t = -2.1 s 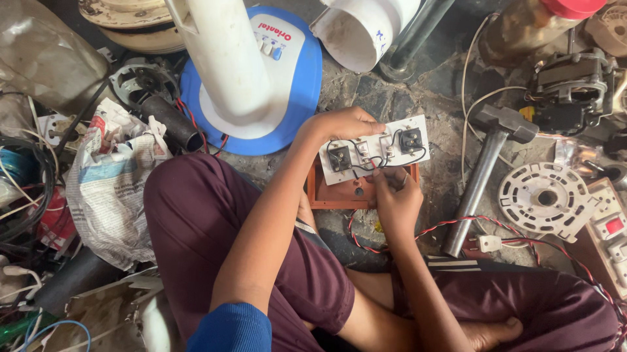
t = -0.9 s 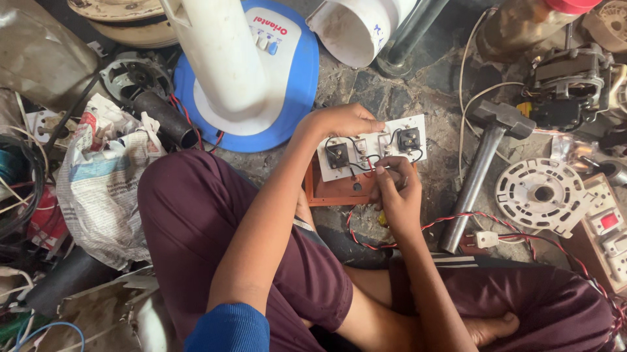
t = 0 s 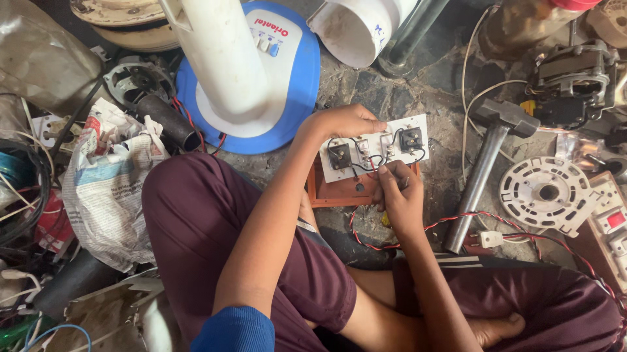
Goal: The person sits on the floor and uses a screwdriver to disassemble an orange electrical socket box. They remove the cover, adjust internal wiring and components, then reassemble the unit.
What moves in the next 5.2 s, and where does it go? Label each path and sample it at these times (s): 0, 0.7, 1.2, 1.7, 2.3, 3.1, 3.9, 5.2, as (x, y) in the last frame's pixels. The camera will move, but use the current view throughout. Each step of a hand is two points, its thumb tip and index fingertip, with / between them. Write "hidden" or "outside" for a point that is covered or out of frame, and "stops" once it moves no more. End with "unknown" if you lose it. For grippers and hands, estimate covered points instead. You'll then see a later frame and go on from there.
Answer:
orange socket box base: (362, 187) (362, 187) (362, 187) (362, 187) (362, 187) (362, 187) (362, 187) (379, 185)
yellow-handled screwdriver: (386, 220) (482, 182) (451, 179) (399, 184) (398, 185) (396, 197) (396, 196) (390, 192)
right hand: (383, 167)/(374, 178) (512, 190)/(504, 178) (452, 168)/(455, 151) (393, 191)/(392, 174) (392, 190)/(395, 172) (398, 199)/(398, 182) (392, 197)/(393, 179) (396, 195)/(388, 197)

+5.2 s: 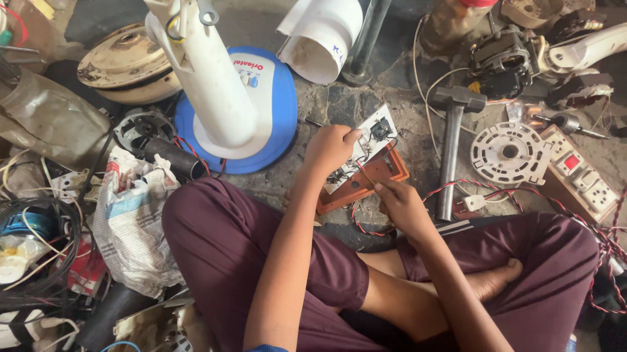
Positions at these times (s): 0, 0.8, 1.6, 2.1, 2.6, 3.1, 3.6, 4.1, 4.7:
yellow-handled screwdriver: (372, 183) (372, 185) (376, 191) (375, 186) (370, 178) (369, 179) (380, 185) (377, 161) (379, 158)
right hand: (379, 188)/(373, 192) (376, 188)/(373, 197) (378, 192)/(373, 183) (371, 188)/(371, 175) (377, 184)/(368, 175) (376, 178)/(386, 170) (380, 191)/(385, 167) (366, 172)/(368, 165) (371, 168)/(378, 165)

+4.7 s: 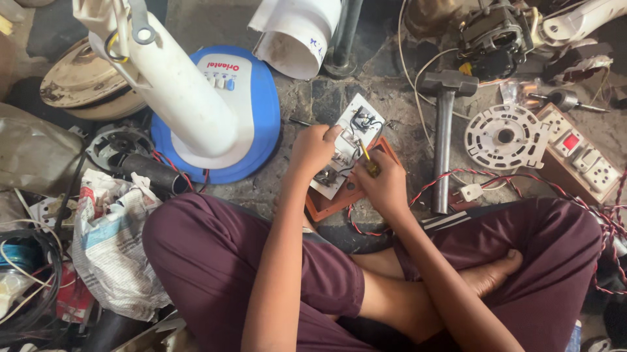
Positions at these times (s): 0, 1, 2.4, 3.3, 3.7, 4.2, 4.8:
left hand: (339, 127)/(329, 140) (333, 128)/(322, 140) (352, 156)/(347, 151) (360, 155)/(351, 155) stops
right hand: (358, 165)/(365, 161) (363, 171)/(367, 167) (362, 176)/(361, 169) (367, 166)/(375, 163) (371, 161)/(378, 155) (365, 163)/(373, 159) (365, 171)/(369, 167)

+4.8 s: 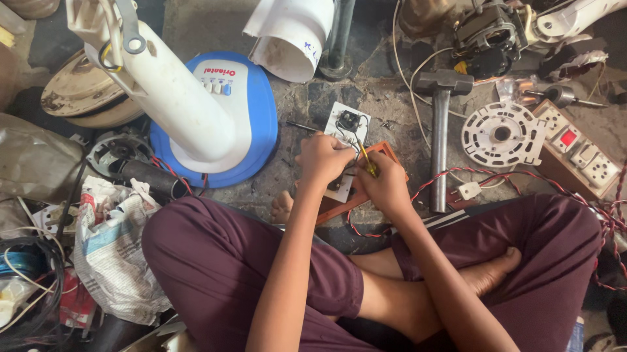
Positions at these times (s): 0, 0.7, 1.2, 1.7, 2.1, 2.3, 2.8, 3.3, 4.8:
white socket cover plate with wiring: (342, 153) (332, 152) (345, 151) (354, 145) (359, 143) (359, 143) (362, 141) (358, 147) (349, 150)
yellow-handled screwdriver: (365, 155) (384, 143) (362, 139) (368, 141) (367, 144) (367, 145) (367, 149) (366, 150) (380, 177)
left hand: (352, 154)/(345, 156) (342, 153)/(336, 151) (333, 134)/(320, 140) (342, 130)/(331, 136) (344, 131)/(333, 138) (344, 131)/(333, 138) (345, 130)/(336, 135) (345, 134)/(335, 138) (334, 132)/(324, 136)
right hand: (358, 172)/(363, 168) (370, 155)/(367, 145) (349, 156)/(348, 148) (364, 155)/(368, 149) (364, 158)/(367, 151) (363, 158)/(365, 151) (364, 159)/(366, 148) (359, 161)/(362, 153) (380, 180)/(398, 162)

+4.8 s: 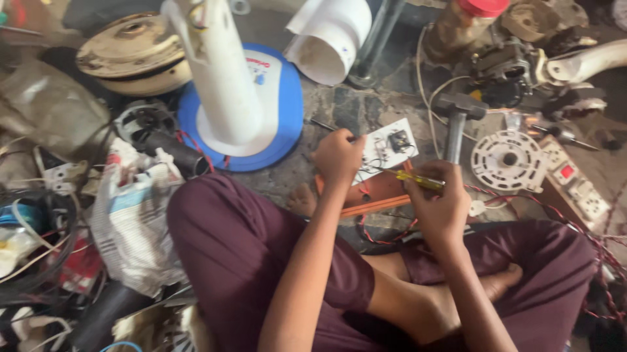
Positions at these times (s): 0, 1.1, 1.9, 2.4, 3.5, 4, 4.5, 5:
yellow-handled screwdriver: (409, 177) (389, 173) (393, 170) (429, 152) (431, 171) (404, 174) (402, 179) (395, 175)
right hand: (408, 180)/(427, 166) (387, 176)/(396, 163) (386, 175)/(405, 161) (445, 143)/(445, 136) (438, 142)/(446, 141) (403, 178)/(418, 167) (397, 181)/(415, 173) (391, 180)/(397, 169)

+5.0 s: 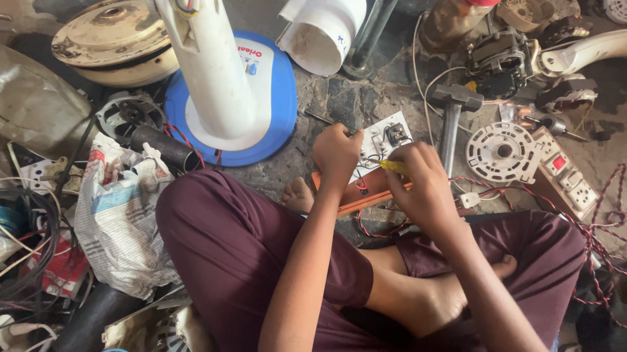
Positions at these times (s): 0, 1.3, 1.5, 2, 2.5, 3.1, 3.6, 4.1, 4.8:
right hand: (389, 171)/(396, 160) (407, 165)/(424, 152) (404, 165)/(420, 152) (390, 171)/(398, 161) (384, 168)/(385, 155) (412, 188)/(402, 174) (398, 163)/(403, 167) (397, 167)/(399, 151) (393, 171)/(401, 162)

